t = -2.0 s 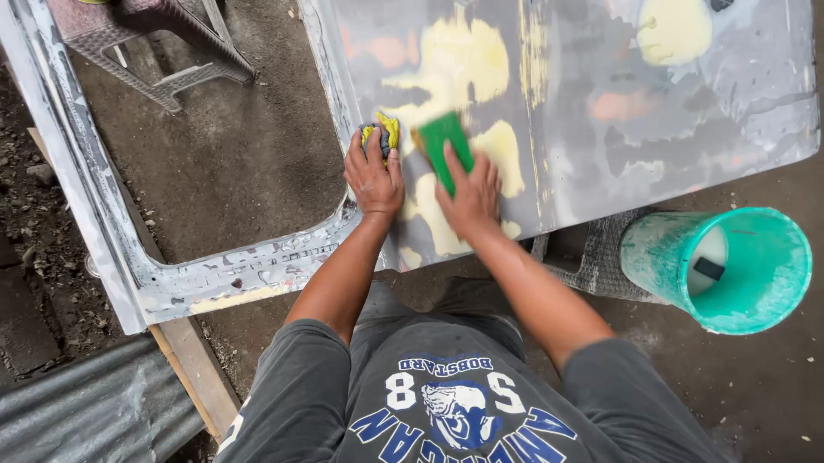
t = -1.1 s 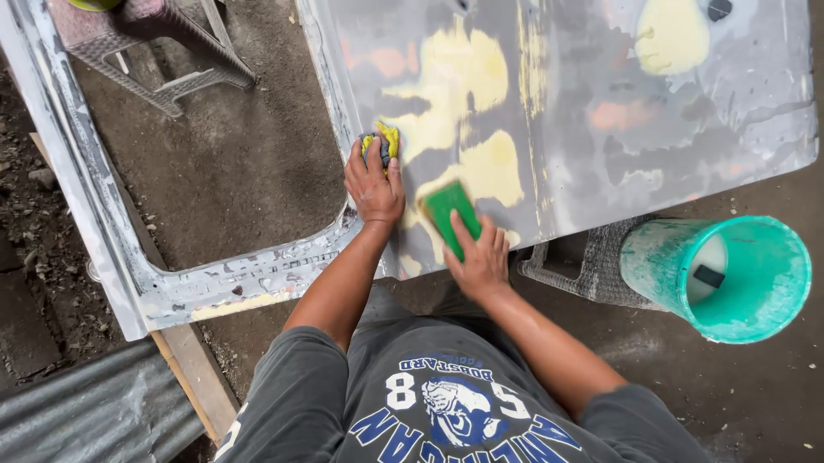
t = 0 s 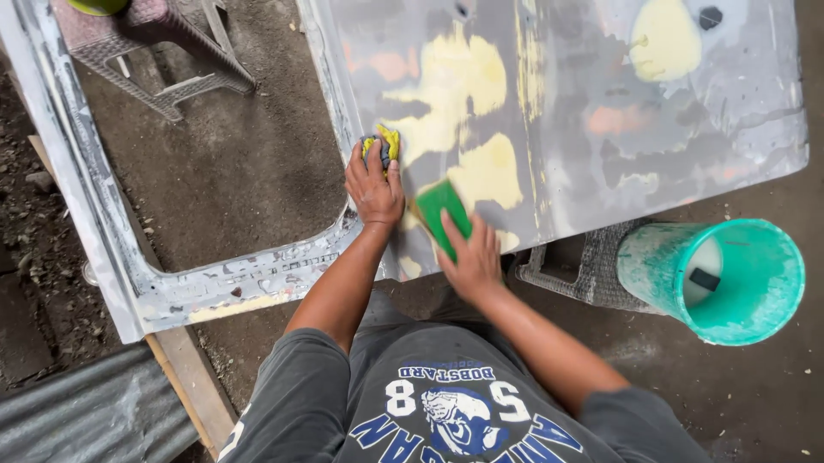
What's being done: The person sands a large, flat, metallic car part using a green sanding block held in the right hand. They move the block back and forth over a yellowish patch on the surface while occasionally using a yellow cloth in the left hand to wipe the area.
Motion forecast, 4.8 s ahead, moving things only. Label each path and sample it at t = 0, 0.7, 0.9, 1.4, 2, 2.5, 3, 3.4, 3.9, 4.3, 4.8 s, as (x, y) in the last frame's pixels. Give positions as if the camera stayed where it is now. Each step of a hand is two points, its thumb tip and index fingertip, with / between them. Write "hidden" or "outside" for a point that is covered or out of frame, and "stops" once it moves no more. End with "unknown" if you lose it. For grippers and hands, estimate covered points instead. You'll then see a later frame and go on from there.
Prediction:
green sanding block: (456, 231) (460, 252) (447, 202) (458, 257) (455, 245) (445, 155) (447, 138) (459, 252) (460, 215) (483, 128) (487, 204)
right hand: (441, 253)/(445, 213) (443, 269)/(445, 231) (435, 219)/(438, 179) (443, 277)/(443, 240) (442, 264)/(443, 227) (431, 178)/(434, 134) (429, 163)/(436, 120) (447, 272)/(446, 237) (449, 231)/(449, 192) (464, 149)/(474, 105) (471, 222)/(479, 184)

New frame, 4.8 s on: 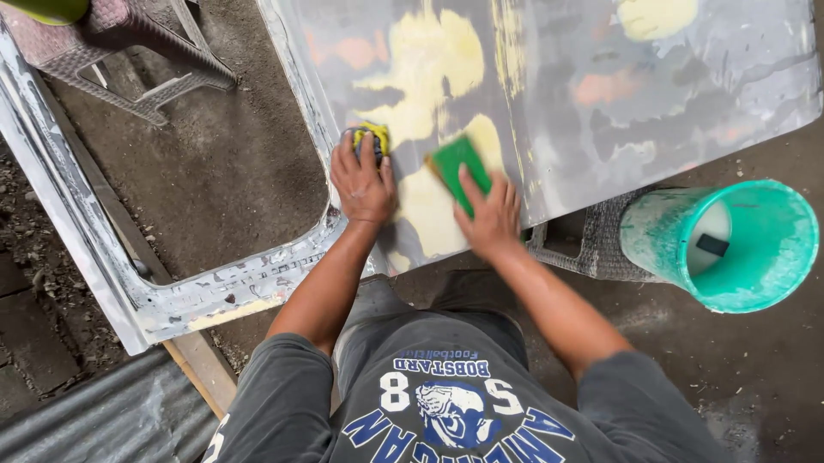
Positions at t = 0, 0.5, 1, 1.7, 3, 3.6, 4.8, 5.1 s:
green sanding block: (472, 188) (476, 219) (484, 93) (483, 119) (432, 107) (512, 187) (535, 157) (536, 159)
yellow and gray cloth: (369, 143) (389, 133) (389, 134) (390, 133) (375, 171) (351, 87) (346, 122) (346, 122)
left hand: (385, 162)/(367, 133) (405, 155)/(393, 122) (406, 158)/(395, 123) (403, 155)/(392, 122) (380, 185)/(364, 167) (412, 112)/(394, 56) (447, 274)/(445, 220) (444, 271)/(449, 222)
right hand: (458, 208)/(463, 168) (461, 242)/(464, 202) (464, 124)/(478, 77) (462, 141)/(474, 94) (418, 133)/(421, 86) (489, 206)/(507, 165) (513, 161)/(541, 124) (512, 164)/(539, 127)

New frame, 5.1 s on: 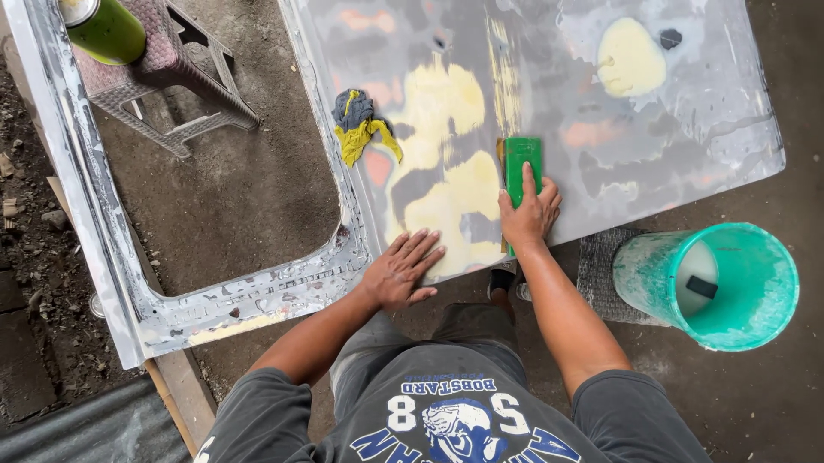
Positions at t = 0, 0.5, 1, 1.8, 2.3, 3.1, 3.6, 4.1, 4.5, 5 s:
green sanding block: (523, 193) (504, 193) (498, 193) (510, 196) (514, 194) (516, 188) stops
left hand: (436, 291)/(442, 246) (449, 232)/(433, 188) (453, 302)/(437, 254) (461, 291)/(464, 248) (465, 233)/(466, 191) (475, 283)/(470, 229) (462, 331)/(467, 281) (445, 272)/(447, 227) (466, 312)/(466, 259) (462, 274)/(462, 226)
right hand: (501, 197)/(525, 164) (487, 207)/(495, 172) (482, 206)/(491, 171) (491, 206)/(510, 173) (495, 207)/(512, 173) (496, 200)/(513, 166) stops

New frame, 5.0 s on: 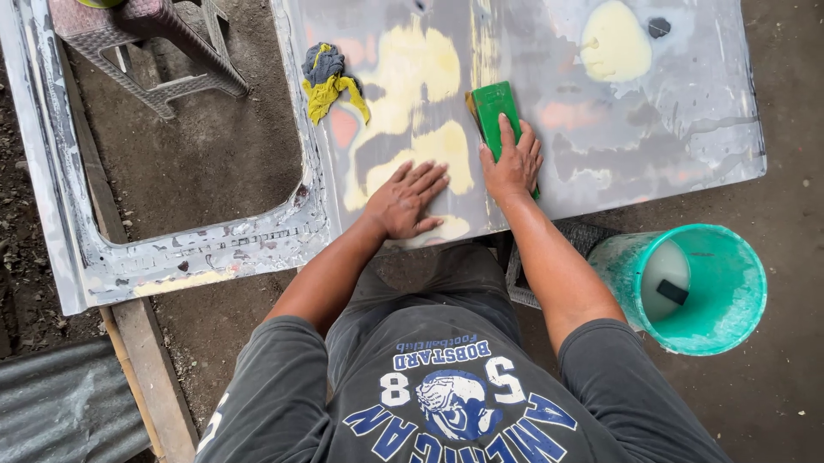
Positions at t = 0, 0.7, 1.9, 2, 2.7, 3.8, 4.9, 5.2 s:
left hand: (441, 221)/(446, 175) (422, 258)/(432, 212) (461, 238)/(455, 185) (451, 238)/(444, 185) (415, 250)/(402, 195) (408, 256)/(408, 203) (440, 259)/(445, 203) (397, 259)/(399, 206)

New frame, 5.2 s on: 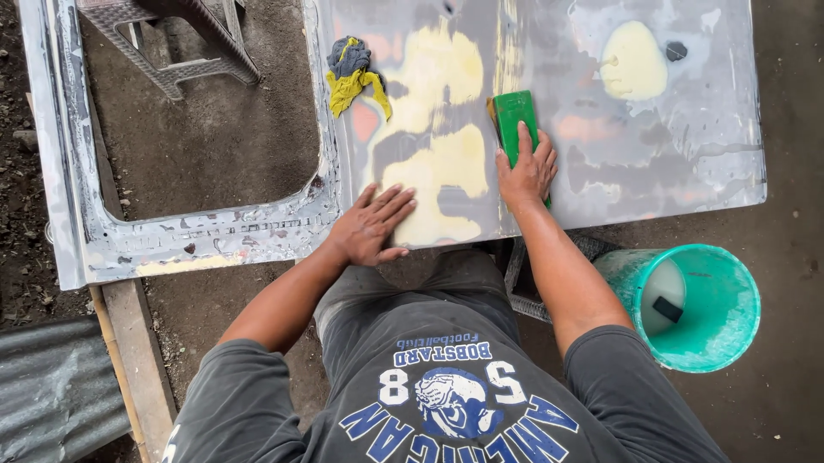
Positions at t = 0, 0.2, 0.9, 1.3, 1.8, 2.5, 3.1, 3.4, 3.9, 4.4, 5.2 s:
green sanding block: (520, 148) (520, 149) (520, 148) (520, 149) (475, 189) (440, 149) (448, 178) (451, 186) (435, 140) (438, 211) (435, 200)
left hand: (408, 251)/(413, 199) (411, 255)/(409, 197) (480, 259)/(486, 200) (421, 256)/(433, 203) (404, 239)/(403, 193) (395, 221)/(374, 178) (436, 201)/(427, 149) (433, 208)/(439, 169) (417, 166)/(425, 132) (416, 234)/(432, 202) (411, 219)/(428, 188)
right hand: (500, 156)/(523, 123) (499, 156)/(523, 123) (499, 156)/(521, 122) (499, 156)/(522, 124) (464, 211)/(462, 176) (427, 175)/(416, 142) (429, 202)/(436, 153) (435, 213)/(446, 165) (430, 170)/(427, 130) (439, 236)/(435, 198) (435, 225)/(432, 187)

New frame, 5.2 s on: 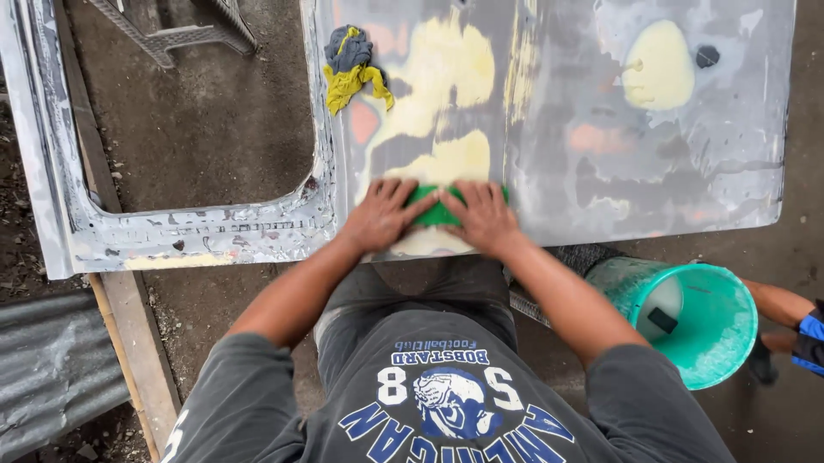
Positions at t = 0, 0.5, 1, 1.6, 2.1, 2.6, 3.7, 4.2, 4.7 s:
green sanding block: (444, 205) (456, 165) (468, 197) (419, 209) (410, 161) (411, 150) (417, 187) (422, 195) (426, 134)
yellow and gray cloth: (353, 69) (366, 75) (391, 100) (322, 168) (323, 171) (320, 163) (316, 172) (322, 174) (322, 168)
left hand: (417, 223)/(438, 193) (393, 90)/(364, 39) (411, 111)/(410, 69) (344, 178)/(324, 151) (343, 178)/(326, 151) (345, 177)/(326, 150) stops
right hand: (442, 229)/(441, 191) (441, 194)/(449, 147) (451, 218)/(455, 182) (410, 229)/(400, 196) (404, 187)/(393, 152) (396, 180)/(389, 141) (405, 209)/(398, 179) (406, 219)/(400, 192) (411, 153)/(406, 123)

